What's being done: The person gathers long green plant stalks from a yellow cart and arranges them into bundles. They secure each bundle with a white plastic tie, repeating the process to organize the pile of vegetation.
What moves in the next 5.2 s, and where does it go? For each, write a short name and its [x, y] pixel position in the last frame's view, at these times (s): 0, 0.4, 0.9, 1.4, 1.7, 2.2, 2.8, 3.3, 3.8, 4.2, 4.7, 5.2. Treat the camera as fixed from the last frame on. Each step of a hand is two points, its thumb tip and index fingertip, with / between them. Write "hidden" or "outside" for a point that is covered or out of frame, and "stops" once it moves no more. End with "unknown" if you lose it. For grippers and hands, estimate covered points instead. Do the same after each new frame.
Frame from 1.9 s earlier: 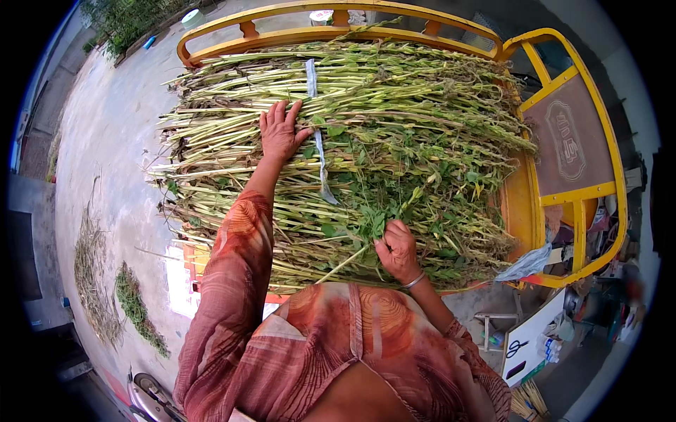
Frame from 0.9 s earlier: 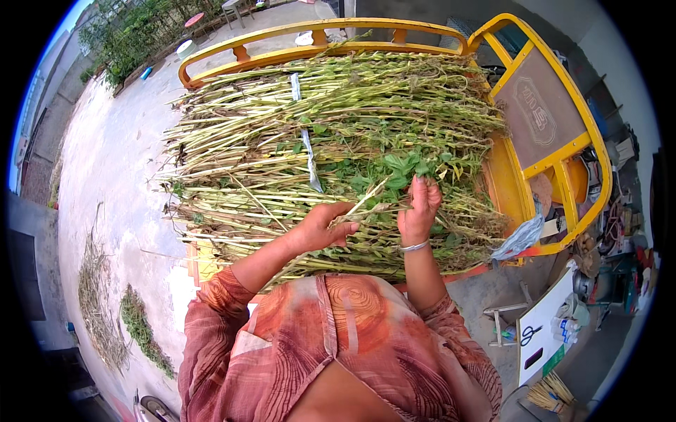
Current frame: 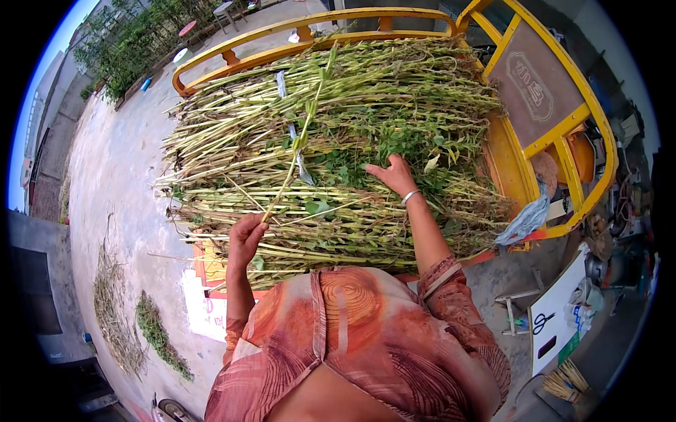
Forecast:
leafy green vine clump: [396, 150] [389, 156] [394, 172] [459, 149] [503, 114] [440, 92] [464, 147] [474, 166] [507, 161] [473, 114] [396, 67] [152, 245]
pale green stalk with pods: [298, 153] [316, 178] [316, 178] hidden hidden hidden hidden hidden hidden hidden hidden hidden
green-brown stalk with pods: hidden hidden hidden [382, 176] [432, 164] [381, 164] [206, 138] [280, 79] [311, 85] [310, 72] hidden hidden
left hand: [263, 225]/[266, 217] [296, 202]/[283, 186] [304, 194]/[291, 175] [293, 207]/[289, 205] [297, 208]/[291, 201] [400, 174]/[386, 133] [206, 179]/[211, 179] [255, 105]/[244, 105] [269, 121]/[265, 104] [316, 150]/[316, 89] [408, 88]/[384, 70] [121, 293]/[112, 275]
right hand: [370, 168]/[383, 162] [369, 171]/[375, 168] [394, 167]/[397, 161] [478, 120]/[479, 117] [512, 99]/[513, 95] [456, 95]/[461, 88] [491, 140]/[488, 142] [501, 159]/[492, 161] [546, 158]/[536, 154] [525, 95]/[497, 85] [391, 47]/[369, 51] [372, 181]/[363, 178]

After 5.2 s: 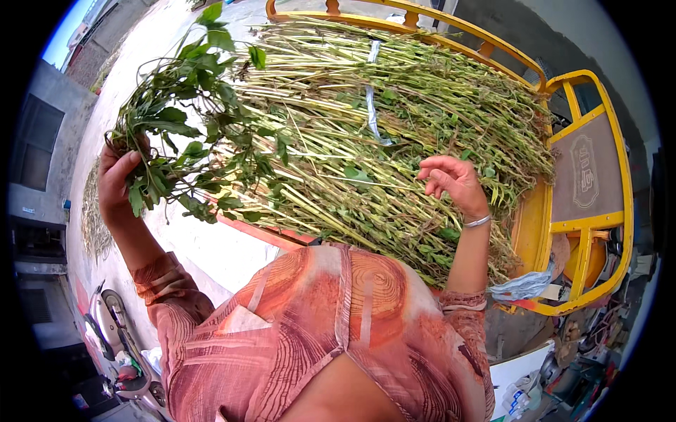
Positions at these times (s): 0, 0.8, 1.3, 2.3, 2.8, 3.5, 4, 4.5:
leafy green vine clump: [185, 132] [183, 298] stops
thick bunch of long podded stalks: hidden [319, 188] [317, 190] [309, 214] [315, 198] [298, 205] [298, 224] [295, 216]
left hand: [136, 154]/[137, 133] [284, 188]/[292, 179] [284, 160]/[292, 157] [266, 186]/[283, 181] [272, 173]/[287, 168] [254, 185]/[267, 176] [252, 197]/[263, 204] [260, 189]/[273, 184]
right hand: [433, 174]/[424, 167] [332, 184]/[330, 176] [340, 202]/[335, 193] [356, 145]/[354, 125] [322, 199]/[331, 196] [345, 206]/[341, 199] [346, 195]/[351, 197] [287, 178]/[286, 176]

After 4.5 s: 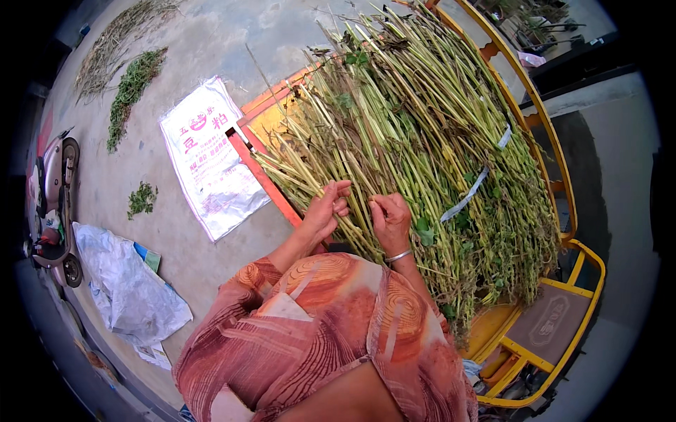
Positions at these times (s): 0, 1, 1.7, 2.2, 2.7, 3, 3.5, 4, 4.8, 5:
thick bunch of long podded stalks: [354, 234] [353, 226] [354, 234] [343, 235] [350, 238] [352, 227] [343, 214] [334, 217] [336, 212] [332, 212]
withered brown leaves: hidden hidden hidden [370, 111] [318, 68] [268, 115] [287, 109] [482, 133] [350, 102] [403, 101]
left hand: [332, 182]/[348, 184] [313, 166]/[330, 173] [316, 176]/[328, 187] [299, 188]/[310, 200] [311, 187]/[325, 186] [324, 176]/[338, 169] [332, 172]/[337, 175] [318, 172]/[323, 178] [330, 176]/[332, 183] [319, 177]/[324, 182]
right hand: [381, 203]/[381, 200] [399, 210]/[405, 206] [390, 255]/[387, 249] [398, 171]/[404, 160] [396, 207]/[396, 199] [380, 230]/[372, 220] [314, 155]/[325, 130] [458, 123]/[446, 138] [333, 99]/[325, 108] [373, 102]/[366, 112]

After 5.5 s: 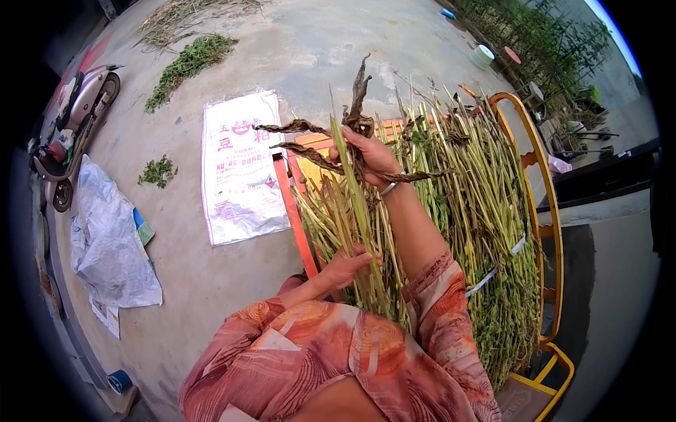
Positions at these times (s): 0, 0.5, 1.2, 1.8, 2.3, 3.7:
thick bunch of long podded stalks: [372, 269] [367, 274] [368, 280] [393, 300] [381, 292] [475, 279]
withered brown leaves: [357, 132] [394, 124] [418, 181] [390, 419] hidden hidden
thin vine strand with leaves: hidden hidden hidden [358, 254] [349, 245] [433, 263]
left hand: [369, 256]/[376, 256] [369, 257]/[374, 255] [364, 242]/[369, 243] [405, 201]/[403, 202] [398, 169]/[397, 175] [592, 121]/[583, 145]
right hand: [345, 127]/[330, 139] [383, 131]/[391, 135] [410, 186]/[412, 191] [391, 417]/[395, 412] [322, 376]/[330, 376] [435, 370]/[458, 375]

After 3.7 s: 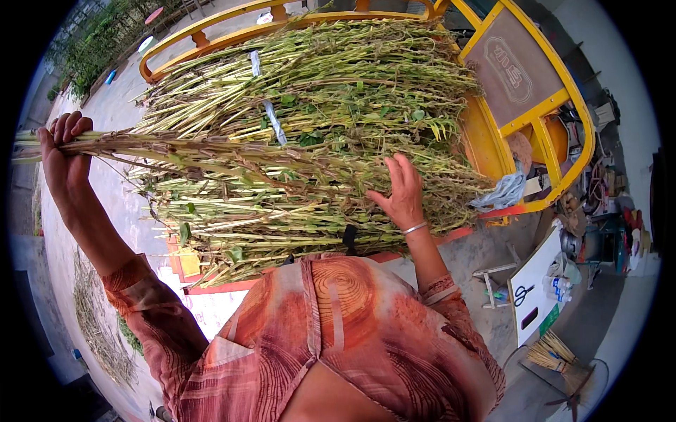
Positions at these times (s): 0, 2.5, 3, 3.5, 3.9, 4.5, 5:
thick bunch of long podded stalks: [227, 160] hidden [271, 21] [258, 74] [278, 78] [305, 60] [283, 78]
thin vine strand with leaves: [186, 230] hidden hidden hidden [224, 140] [406, 209] hidden

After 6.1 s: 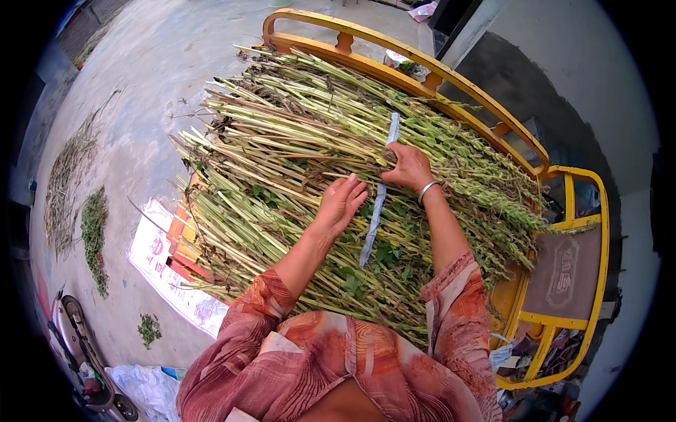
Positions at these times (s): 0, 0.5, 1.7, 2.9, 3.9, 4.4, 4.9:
thick bunch of long podded stalks: [386, 160] [382, 169] [367, 165] stops
small bunch of yellow-green stalks: hidden hidden [321, 315] [321, 315] [265, 342] [256, 360] [259, 358]
left hand: [350, 175]/[357, 179] [351, 206]/[345, 197] [285, 293]/[279, 288] [237, 294]/[242, 294] [227, 317]/[241, 306] [229, 328]/[236, 333] [210, 315]/[218, 300]
right hand: [387, 174]/[391, 154] [378, 180]/[386, 159] [436, 185]/[444, 166] [309, 330]/[306, 320] [281, 336]/[282, 332] [289, 304]/[293, 298] [300, 324]/[304, 322]

